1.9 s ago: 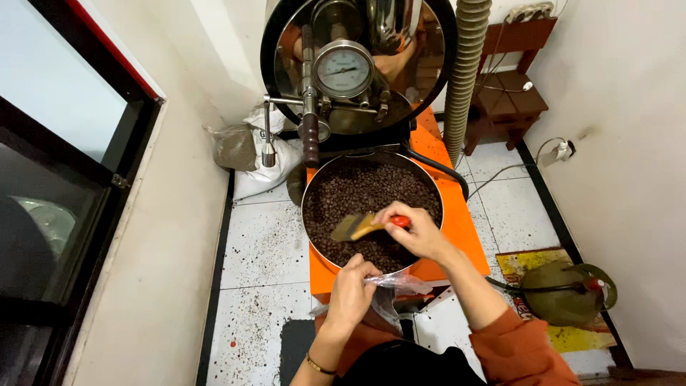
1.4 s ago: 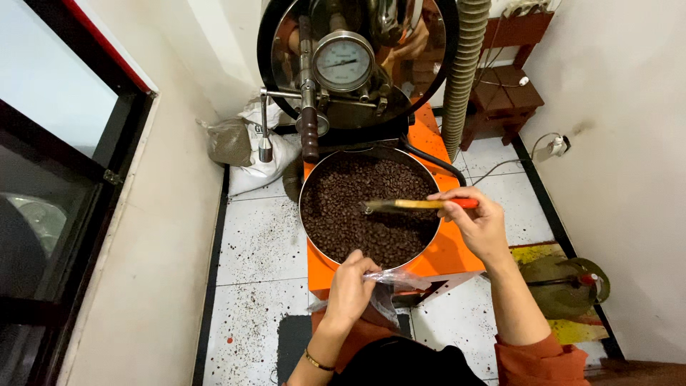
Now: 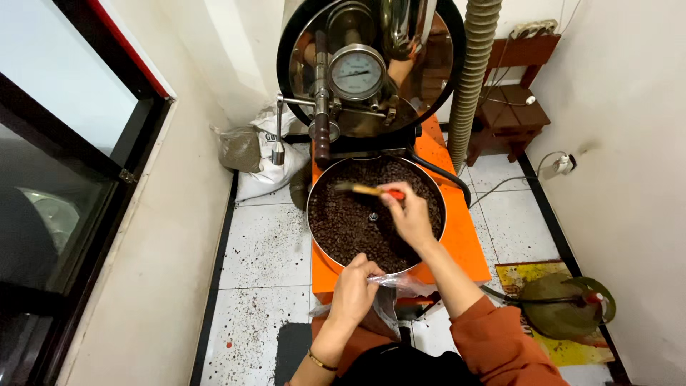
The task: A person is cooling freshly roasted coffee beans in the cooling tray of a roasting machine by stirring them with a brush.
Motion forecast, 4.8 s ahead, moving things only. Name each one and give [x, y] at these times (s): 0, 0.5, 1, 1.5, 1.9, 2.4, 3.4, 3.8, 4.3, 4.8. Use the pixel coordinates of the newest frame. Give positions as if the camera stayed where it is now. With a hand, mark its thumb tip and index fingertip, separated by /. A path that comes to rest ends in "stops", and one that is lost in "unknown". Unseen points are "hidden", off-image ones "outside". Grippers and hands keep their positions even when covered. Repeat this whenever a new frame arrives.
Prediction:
wooden brush with red-tipped handle: [366, 190] [385, 233] [416, 186] [401, 238] [396, 195] [354, 212] [418, 200] [400, 234] [403, 193] [360, 197]
right hand: [383, 196]/[381, 189] [403, 236]/[399, 235] [422, 212]/[422, 192] [403, 268]/[401, 250] [406, 217]/[405, 202] [371, 219]/[369, 212] [412, 226]/[414, 206] [403, 252]/[408, 238] [423, 202]/[419, 193] [376, 197]/[375, 194]

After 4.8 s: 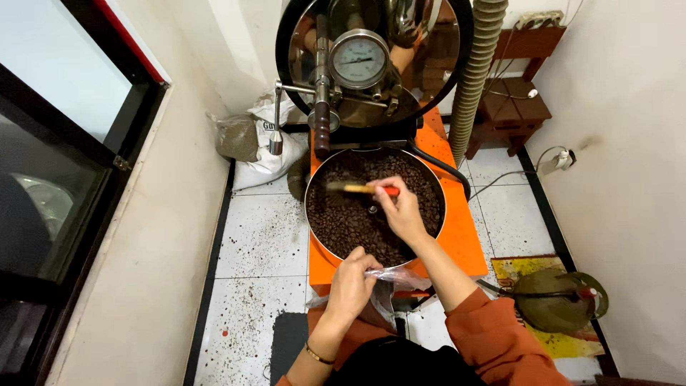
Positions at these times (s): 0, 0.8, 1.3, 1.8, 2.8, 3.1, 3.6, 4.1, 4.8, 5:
wooden brush with red-tipped handle: [359, 189] [421, 218] [408, 216] [400, 207] [370, 217] [403, 228] [419, 183] [398, 229] [394, 171] [368, 180]
right hand: [376, 190]/[375, 187] [453, 219]/[443, 222] [409, 230]/[417, 218] [422, 212]/[417, 206] [388, 216]/[387, 219] [432, 229]/[423, 231] [422, 202]/[425, 186] [400, 246]/[405, 235] [408, 181]/[407, 173] [387, 186]/[385, 181]

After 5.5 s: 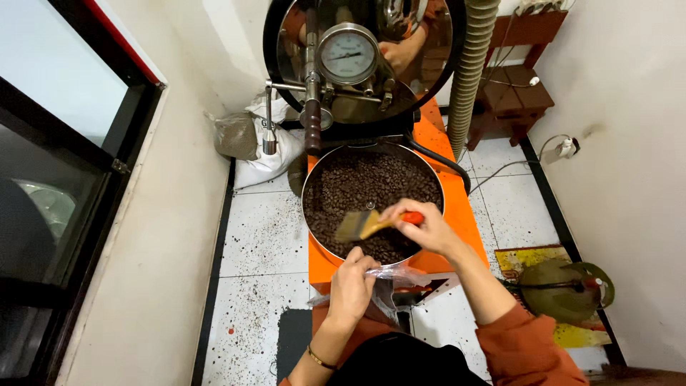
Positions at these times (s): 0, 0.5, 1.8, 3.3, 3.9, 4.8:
wooden brush with red-tipped handle: [374, 223] [429, 201] [409, 183] [424, 185] [394, 233] [357, 201]
right hand: [397, 224]/[391, 225] [452, 194]/[449, 195] [425, 200]/[426, 189] [434, 202]/[437, 188] [397, 253]/[404, 246] [374, 208]/[371, 205]

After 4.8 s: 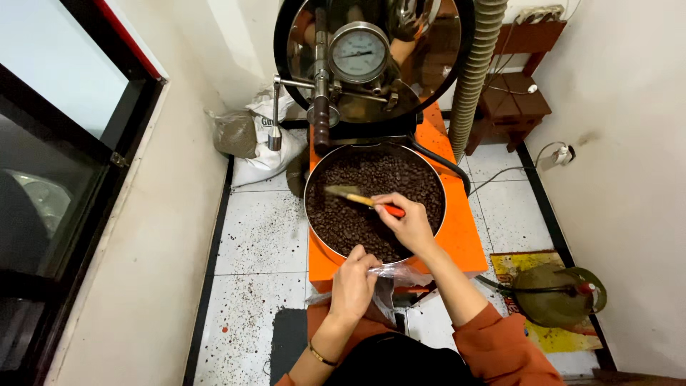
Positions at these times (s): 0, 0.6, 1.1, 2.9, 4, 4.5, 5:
wooden brush with red-tipped handle: [360, 199] [394, 226] [401, 224] [378, 366] [357, 205] [403, 231] [415, 197]
right hand: [376, 208]/[374, 204] [414, 238]/[407, 238] [433, 214]/[424, 214] outside [379, 209]/[372, 205] [432, 213]/[424, 221] [418, 217]/[420, 202]

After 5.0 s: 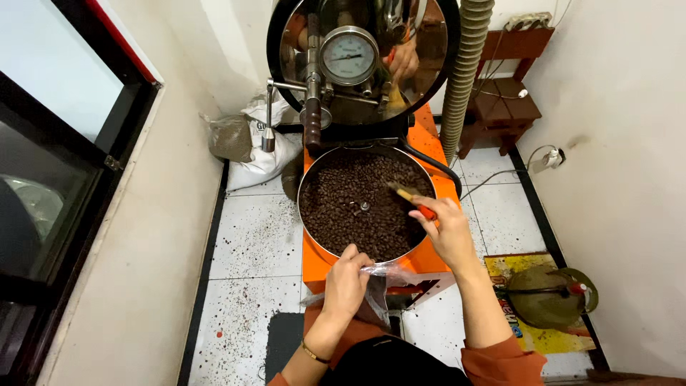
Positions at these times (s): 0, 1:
right hand: [411, 216]/[413, 201] [424, 204]/[419, 197]

